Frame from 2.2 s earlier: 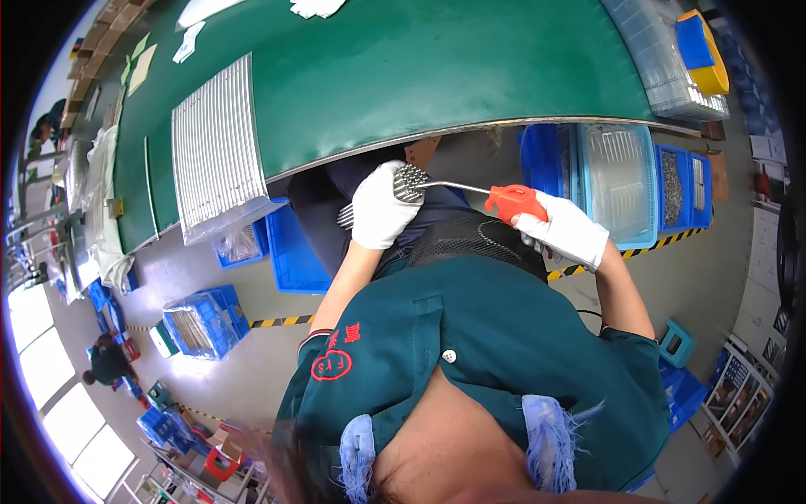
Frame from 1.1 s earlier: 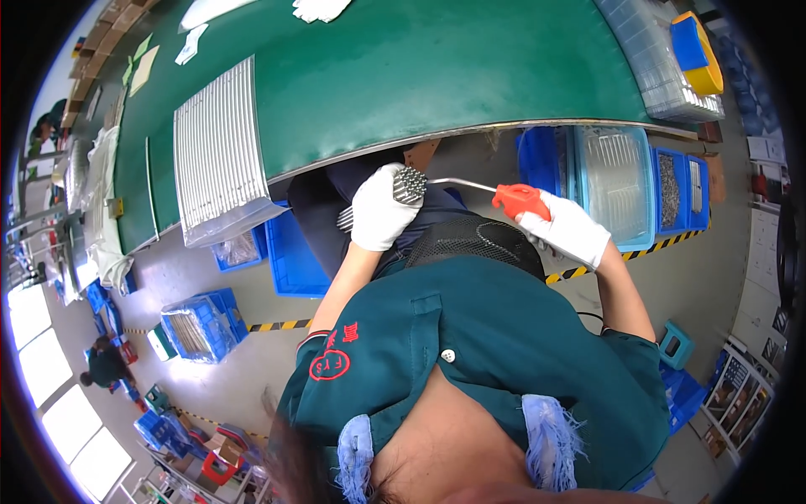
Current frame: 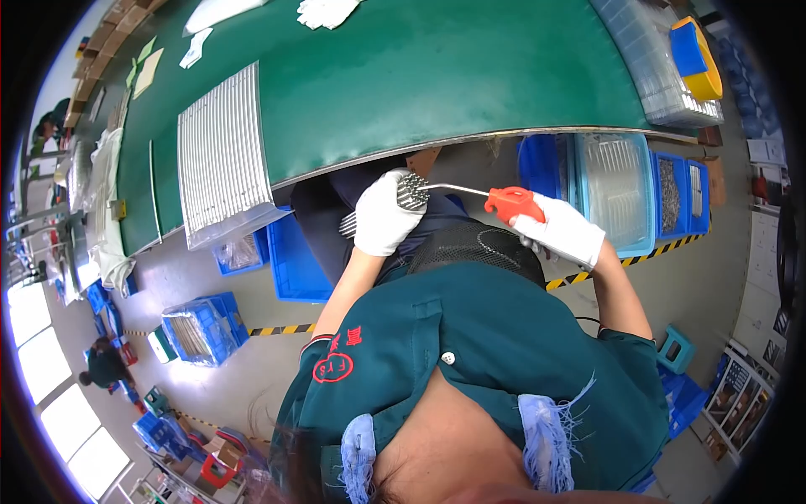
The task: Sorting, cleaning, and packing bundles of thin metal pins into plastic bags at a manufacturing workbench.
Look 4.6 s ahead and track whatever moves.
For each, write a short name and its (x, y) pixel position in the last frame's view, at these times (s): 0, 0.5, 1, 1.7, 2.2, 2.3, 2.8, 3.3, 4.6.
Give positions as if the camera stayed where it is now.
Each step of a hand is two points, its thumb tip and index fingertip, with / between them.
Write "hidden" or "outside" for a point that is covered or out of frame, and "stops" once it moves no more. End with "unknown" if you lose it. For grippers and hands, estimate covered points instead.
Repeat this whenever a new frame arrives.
bundle of thin metal pins: (409, 194) (407, 191) (402, 190) (414, 190) (417, 183) (401, 182) (328, 240) (344, 234) (357, 232)
red air blow gun: (511, 204) (507, 200) (583, 202) (596, 244) (587, 263) stops
left hand: (421, 190)/(410, 176) (420, 187)/(410, 173) (417, 190)/(406, 174) (427, 189)/(417, 177) (424, 188)/(417, 173) (415, 194)/(403, 173) (359, 246)/(332, 219) (375, 247)/(345, 214) (376, 239)/(351, 214)
right hand: (512, 217)/(508, 201) (506, 214)/(501, 195) (571, 212)/(568, 203) (585, 246)/(596, 243) (552, 219)/(554, 225) (526, 193)/(522, 194) (355, 266)/(326, 216) (350, 256)/(326, 213) (368, 245)/(347, 206)

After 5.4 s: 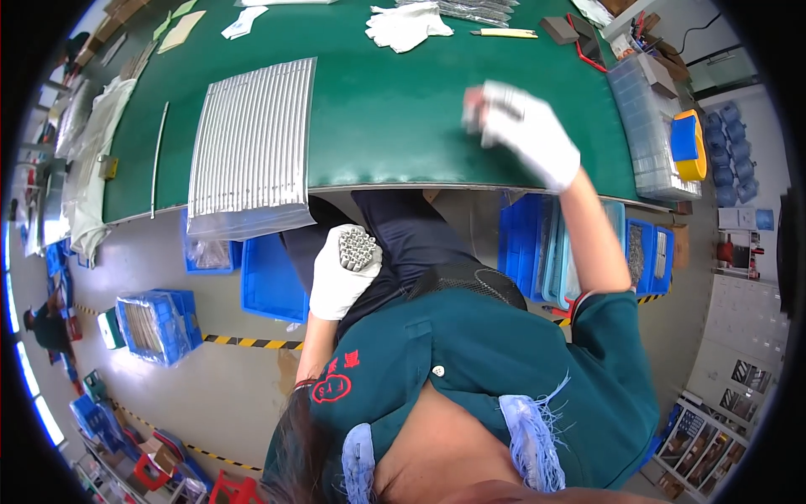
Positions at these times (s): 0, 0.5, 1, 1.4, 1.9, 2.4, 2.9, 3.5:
bundle of thin metal pins: (356, 249) (361, 249) (372, 248) (389, 252) (394, 253) (394, 253) (394, 253) (399, 257)
cream utility knife: (506, 33) (509, 42) (424, 256) (415, 261) (416, 260) (416, 263) (413, 259) (420, 262)
left hand: (379, 253)/(361, 232) (382, 253)/(364, 231) (389, 250)/(368, 229) (402, 260)/(386, 232) (405, 261)/(392, 235) (407, 263)/(391, 232) (406, 263)/(390, 230) (409, 263)/(399, 240)
right hand: (479, 119)/(470, 107) (507, 40)/(513, 34) (438, 260)/(430, 249) (430, 265)/(425, 257) (435, 265)/(438, 256) (435, 266)/(441, 258) (438, 266)/(441, 256) (439, 259)/(441, 257)

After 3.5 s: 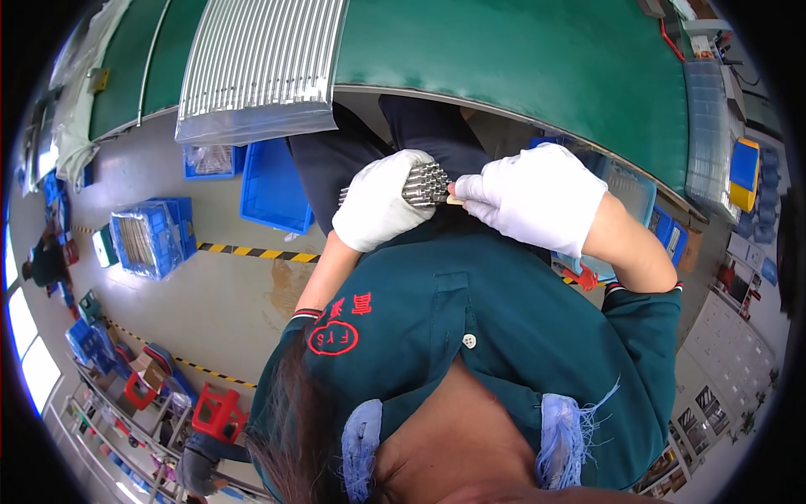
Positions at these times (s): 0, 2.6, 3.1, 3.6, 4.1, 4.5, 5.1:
bundle of thin metal pins: (423, 185) (402, 173) (400, 172) (408, 176) (415, 178) stops
cream utility knife: (455, 199) (585, 40) (441, 172) (437, 176) stops
left hand: (433, 194)/(427, 166) (420, 190)/(412, 160) (417, 198)/(412, 161) (424, 197)/(418, 165) stops
right hand: (476, 199)/(476, 196) (578, 55)/(581, 41) (466, 170)/(469, 162) (466, 174)/(469, 162) (470, 177)/(477, 167) (478, 179)/(478, 166) (468, 184)/(469, 170)

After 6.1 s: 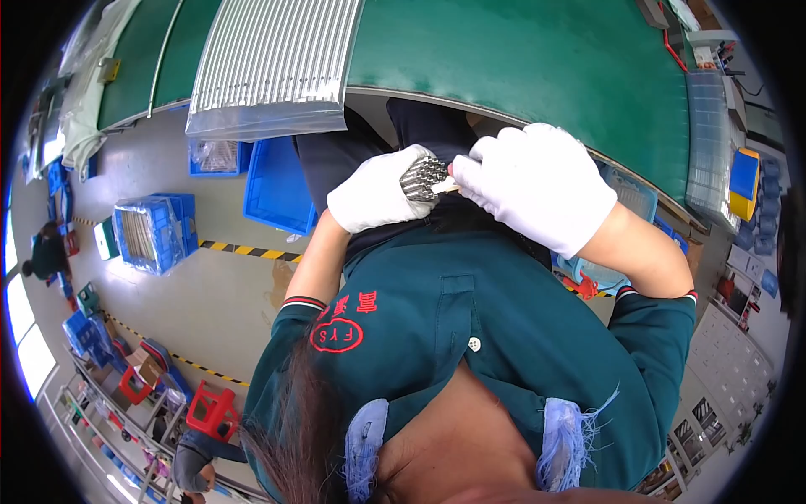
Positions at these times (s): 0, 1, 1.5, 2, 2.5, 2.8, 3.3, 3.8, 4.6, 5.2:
bundle of thin metal pins: (422, 179) (424, 182) (425, 183) (412, 190) (411, 191) (416, 188) (421, 188) (419, 185) (405, 176) (400, 165)
cream utility knife: (448, 184) (450, 186) (451, 178) (590, 44) (466, 169) (446, 197) (448, 193) (448, 187) (574, 42) (598, 60)
left hand: (434, 202)/(430, 170) (435, 204)/(431, 175) (434, 207)/(432, 175) (424, 219)/(426, 179) (422, 214)/(422, 177) (429, 209)/(428, 178) (433, 208)/(431, 177) (432, 209)/(428, 177) (415, 209)/(421, 172) (410, 198)/(414, 162)
right hand: (475, 189)/(484, 176) (474, 188)/(485, 177) (486, 183)/(487, 166) (594, 49)/(598, 38) (496, 165)/(493, 150) (472, 198)/(472, 187) (481, 199)/(485, 187) (487, 200)/(483, 181) (576, 48)/(579, 33) (521, 133)/(507, 127)

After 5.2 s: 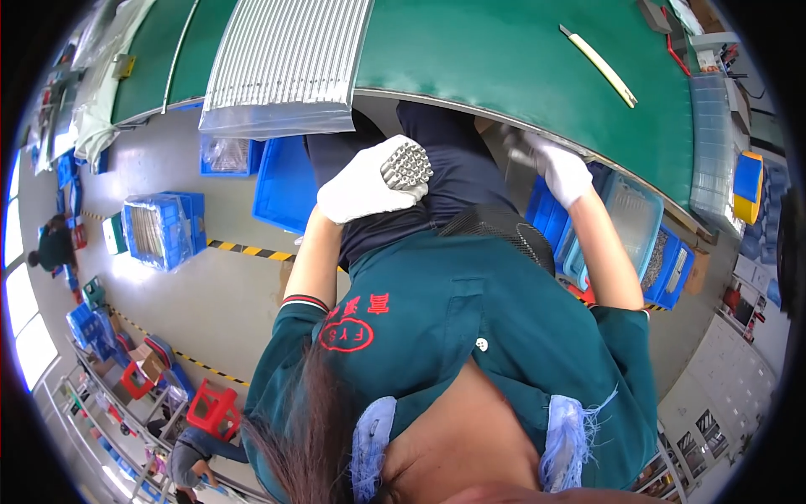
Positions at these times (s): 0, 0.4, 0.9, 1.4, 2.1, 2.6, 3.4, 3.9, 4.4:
flat metal file: hidden hidden hidden hidden hidden hidden hidden (483, 139) (492, 169)
right hand: (524, 137)/(510, 132) (520, 122)/(509, 116) (512, 111)/(503, 104) (497, 96)/(491, 87) (487, 94)/(484, 85) (480, 89)/(478, 78) (471, 91)/(472, 79) (520, 148)/(519, 150) (528, 164)/(524, 159)

